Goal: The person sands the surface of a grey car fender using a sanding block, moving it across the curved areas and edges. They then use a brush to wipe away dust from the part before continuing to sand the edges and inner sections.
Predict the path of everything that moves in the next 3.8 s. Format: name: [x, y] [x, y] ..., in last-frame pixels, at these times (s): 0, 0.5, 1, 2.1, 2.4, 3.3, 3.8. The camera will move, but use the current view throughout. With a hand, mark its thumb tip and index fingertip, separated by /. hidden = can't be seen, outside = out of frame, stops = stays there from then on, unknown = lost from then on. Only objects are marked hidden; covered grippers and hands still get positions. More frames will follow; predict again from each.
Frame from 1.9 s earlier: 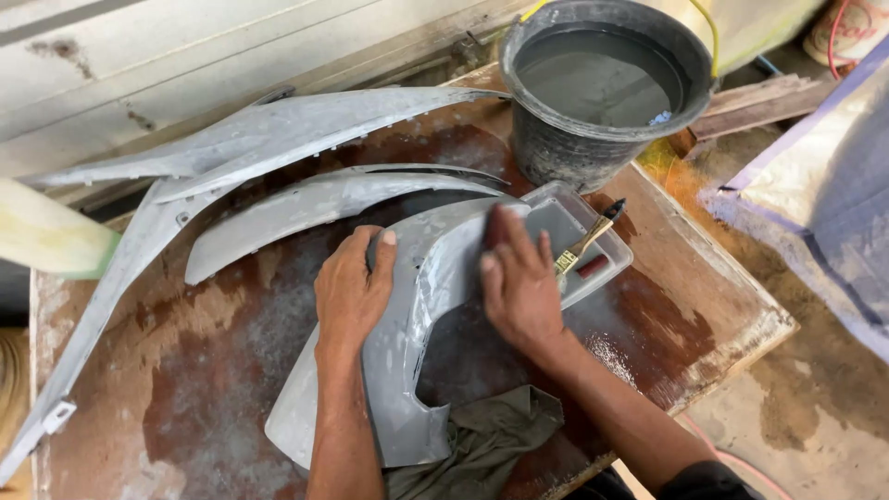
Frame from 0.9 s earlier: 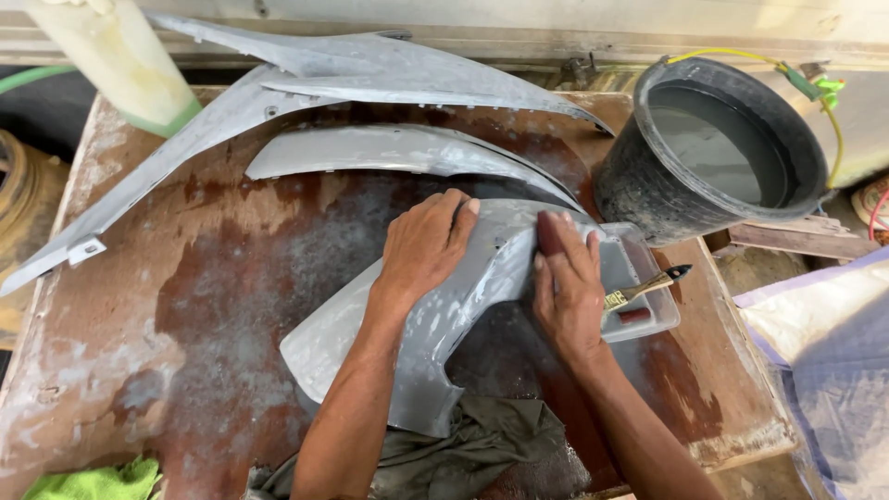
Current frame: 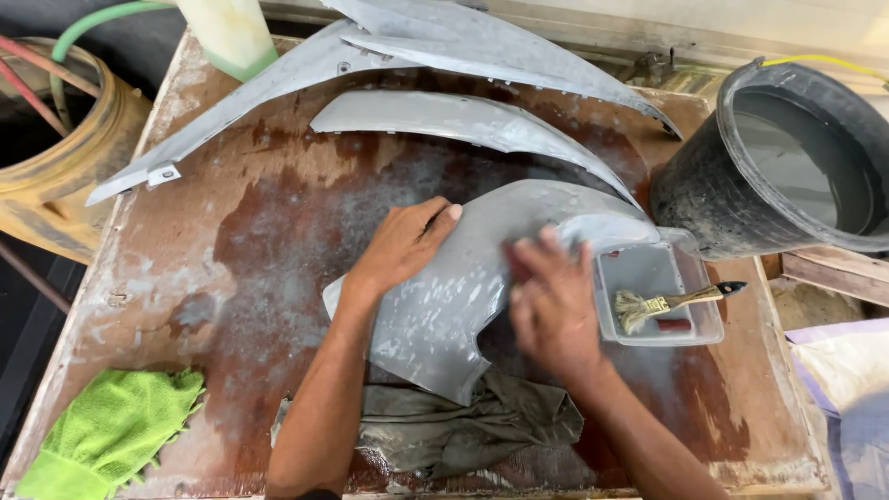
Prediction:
grey V-shaped fender panel: [479, 247] [469, 246] [465, 246] [446, 252] [465, 251] [501, 229] [513, 220]
dark red sanding block: [517, 258] [498, 251] [509, 219] [472, 219] [524, 188] [422, 235] [442, 223]
left hand: [455, 207]/[452, 228] [429, 217]/[418, 248] [403, 189]/[430, 227] [386, 193]/[434, 193] [382, 194]/[428, 190] stops
right hand: [516, 286]/[509, 273] [493, 280]/[494, 286] [499, 249]/[501, 252] [467, 241]/[471, 244] [509, 212]/[517, 217] [426, 256]/[428, 242] [446, 241]/[451, 243]

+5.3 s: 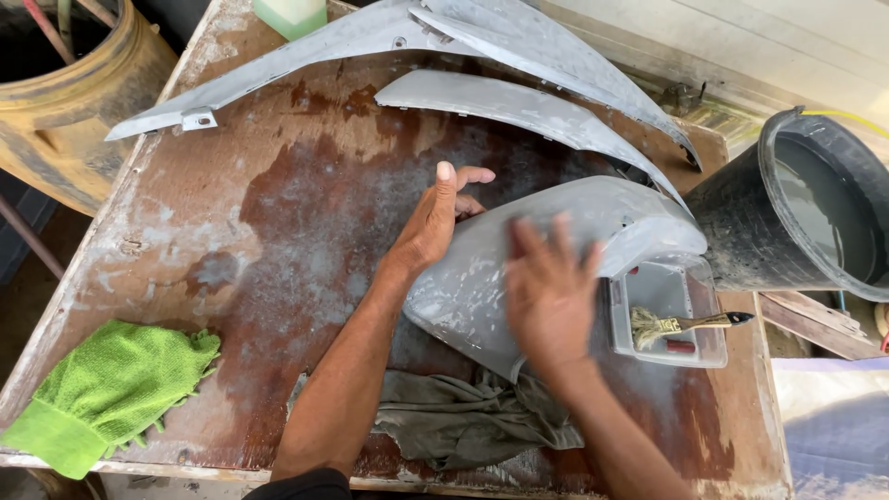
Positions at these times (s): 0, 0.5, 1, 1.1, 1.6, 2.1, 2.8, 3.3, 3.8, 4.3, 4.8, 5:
grey V-shaped fender panel: [507, 243] [520, 245] [522, 249] [519, 250] [549, 233] [497, 253] [508, 239] [522, 239] [508, 253] [481, 258] [546, 236] [490, 248]
dark red sanding block: [518, 239] [546, 232] [561, 228] [553, 231] [486, 255] [512, 236] [446, 290] [418, 289] [533, 229] [494, 238] [433, 255] [513, 210]
left hand: [443, 170]/[493, 180] [443, 172]/[492, 184] [449, 176]/[480, 185] [459, 194]/[459, 184] [447, 340]/[405, 299] [446, 340]/[405, 304] [460, 357]/[409, 304] [459, 357]/[413, 307] [461, 353]/[417, 307] stops
right hand: [511, 265]/[513, 272] [532, 258]/[533, 262] [551, 251]/[554, 255] [546, 255]/[548, 261] [483, 278]/[486, 282] [504, 261]/[505, 264] [456, 323]/[456, 309] [444, 315]/[428, 296] [522, 256]/[524, 238] [491, 263]/[490, 267] [447, 271]/[442, 258] [499, 230]/[507, 222]

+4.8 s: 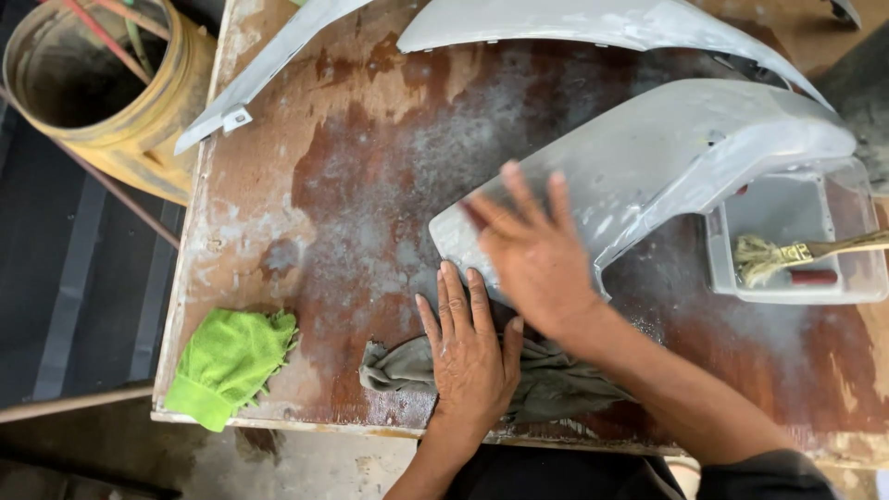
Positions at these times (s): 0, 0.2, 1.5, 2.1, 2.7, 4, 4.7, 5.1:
grey V-shaped fender panel: [611, 174] [543, 199] [616, 181] [644, 172] [619, 174] [613, 176] [569, 177] [600, 167]
dark red sanding block: [475, 217] [561, 150] [459, 196] [514, 168] [482, 174] [706, 67] [631, 143] [682, 138]
right hand: [493, 231]/[485, 219] [546, 178]/[556, 166] [483, 234]/[466, 220] [518, 194]/[515, 190] [495, 197]/[488, 197] [687, 94]/[691, 87] [612, 168]/[620, 169] [657, 183]/[660, 211]

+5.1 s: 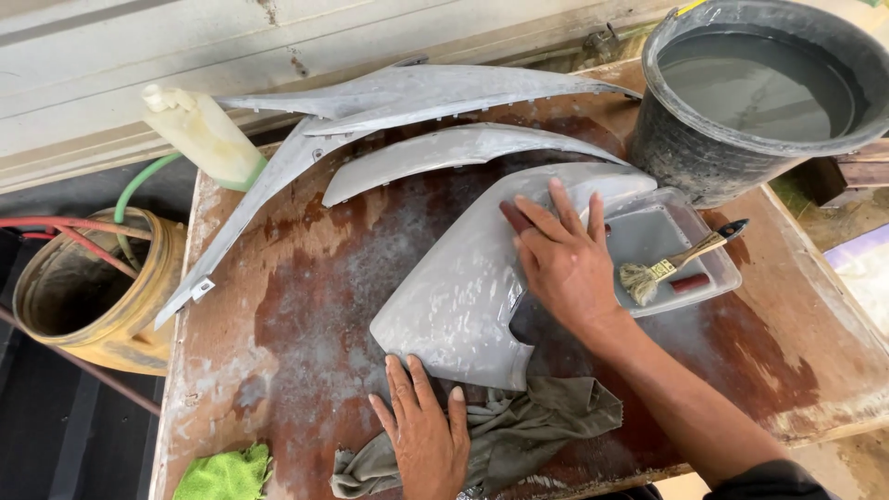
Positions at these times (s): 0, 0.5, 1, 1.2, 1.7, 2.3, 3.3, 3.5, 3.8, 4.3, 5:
grey V-shaped fender panel: [486, 250] [503, 241] [502, 241] [494, 248] [484, 253] [488, 254] [487, 251] [488, 249] [473, 260] [468, 257] [505, 247]
dark red sanding block: [515, 217] [488, 300] [471, 345] [521, 237] [507, 251] [515, 226] [500, 228] [513, 209] [482, 243] [477, 240] [576, 165]
left hand: [456, 392]/[409, 362] [423, 288]/[416, 263] [420, 278]/[413, 276] [418, 279]/[409, 282] [416, 282]/[419, 271] stops
right hand: [514, 251]/[526, 269] [498, 316]/[488, 302] [485, 356]/[478, 347] [521, 267]/[523, 266] [503, 275]/[507, 272] [521, 247]/[525, 254] [498, 248]/[501, 249] [507, 232]/[513, 239] [484, 258]/[486, 259] [473, 254]/[483, 262] [569, 180]/[574, 194]

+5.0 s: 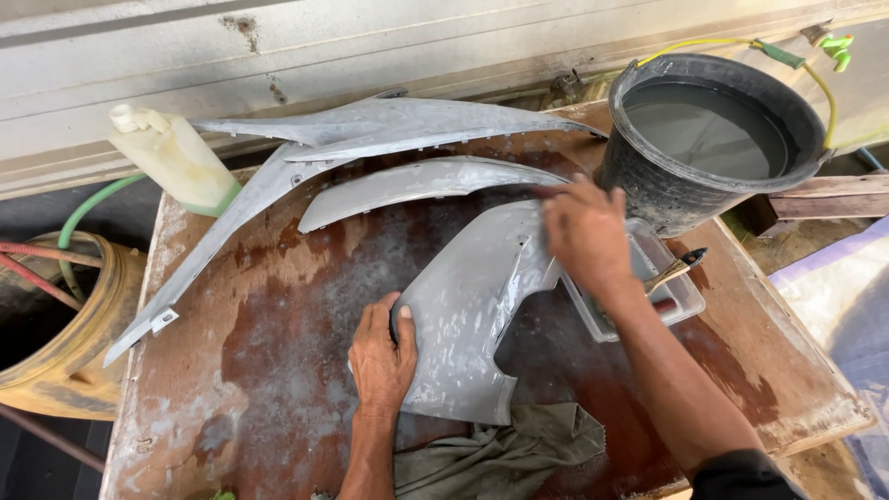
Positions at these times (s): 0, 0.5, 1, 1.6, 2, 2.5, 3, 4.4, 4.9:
grey V-shaped fender panel: [486, 271] [494, 266] [492, 267] [454, 302] [466, 295] stops
dark red sanding block: [550, 192] [571, 190] [605, 194] [595, 259] [586, 256] [594, 264] [565, 267] [522, 293] [564, 223]
left hand: [403, 309]/[401, 296] [402, 310]/[394, 295] [424, 288]/[416, 274] [371, 307]/[373, 313] [448, 253]/[439, 261] [449, 245]/[437, 281] [446, 243]/[437, 280] stops
right hand: [544, 206]/[549, 219] [574, 207]/[569, 226] [614, 207]/[609, 220] [602, 270]/[600, 310] [581, 270]/[582, 295] [578, 279]/[575, 294] [553, 284]/[550, 297] [516, 315]/[509, 306] [559, 226]/[573, 265]

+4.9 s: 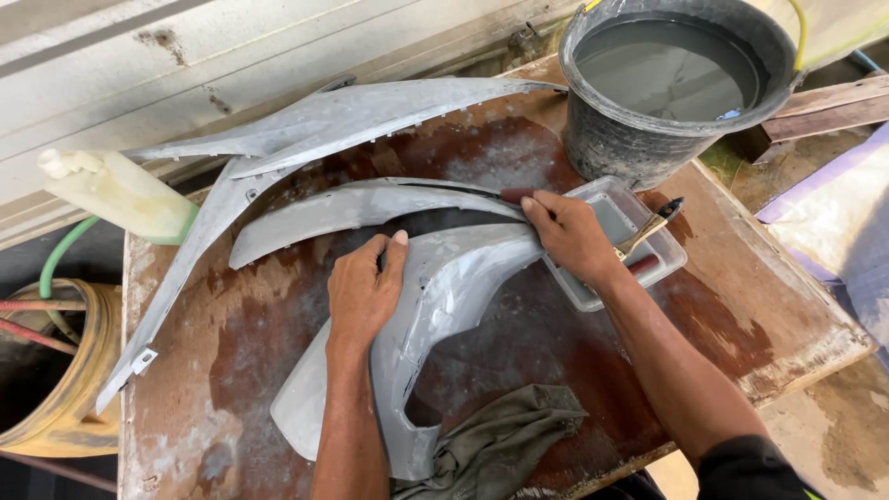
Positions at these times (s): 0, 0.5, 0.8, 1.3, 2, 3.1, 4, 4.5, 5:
grey V-shaped fender panel: [428, 285] [393, 267] [393, 257] [409, 232] [296, 222] [315, 360] [375, 362] [374, 353] [382, 341]
dark red sanding block: [518, 196] [482, 166] [445, 167] [492, 129] [469, 90] [517, 341] [463, 419] [466, 381] [441, 276]
left hand: [395, 233]/[399, 270] [340, 213]/[358, 245] [416, 253]/[367, 188] [424, 269]/[396, 185] [356, 304]/[278, 229] [216, 439]/[164, 418] [311, 482]/[266, 438] [210, 482]/[186, 460] [391, 401]/[353, 363]
right hand: [514, 199]/[533, 237] [486, 163]/[500, 212] [459, 174]/[429, 173] [502, 157]/[484, 152] [441, 184]/[447, 114] [502, 360]/[507, 339] [469, 430]/[451, 414] [469, 394]/[456, 380] [447, 301]/[436, 282]

